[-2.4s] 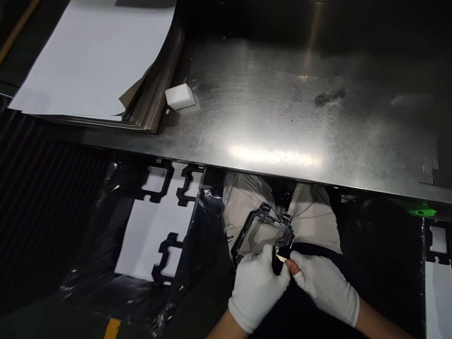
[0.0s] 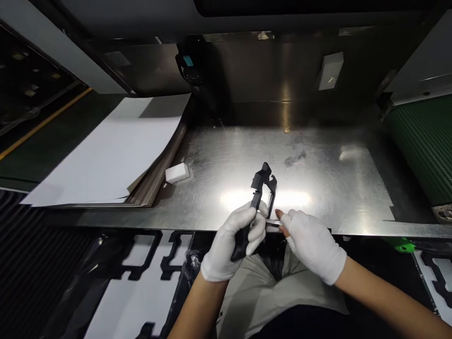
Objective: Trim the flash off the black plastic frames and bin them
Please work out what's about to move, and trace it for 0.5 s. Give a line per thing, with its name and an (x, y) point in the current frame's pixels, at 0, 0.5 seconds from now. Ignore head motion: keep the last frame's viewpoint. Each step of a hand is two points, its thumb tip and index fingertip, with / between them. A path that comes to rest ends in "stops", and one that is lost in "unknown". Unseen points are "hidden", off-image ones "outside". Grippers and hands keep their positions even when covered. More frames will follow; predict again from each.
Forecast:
black plastic frame: (257, 207) (265, 201)
metal craft knife: (284, 226) (288, 217)
left hand: (256, 205)/(267, 216) (262, 210)/(272, 225)
right hand: (284, 225)/(279, 219) (290, 218)/(284, 214)

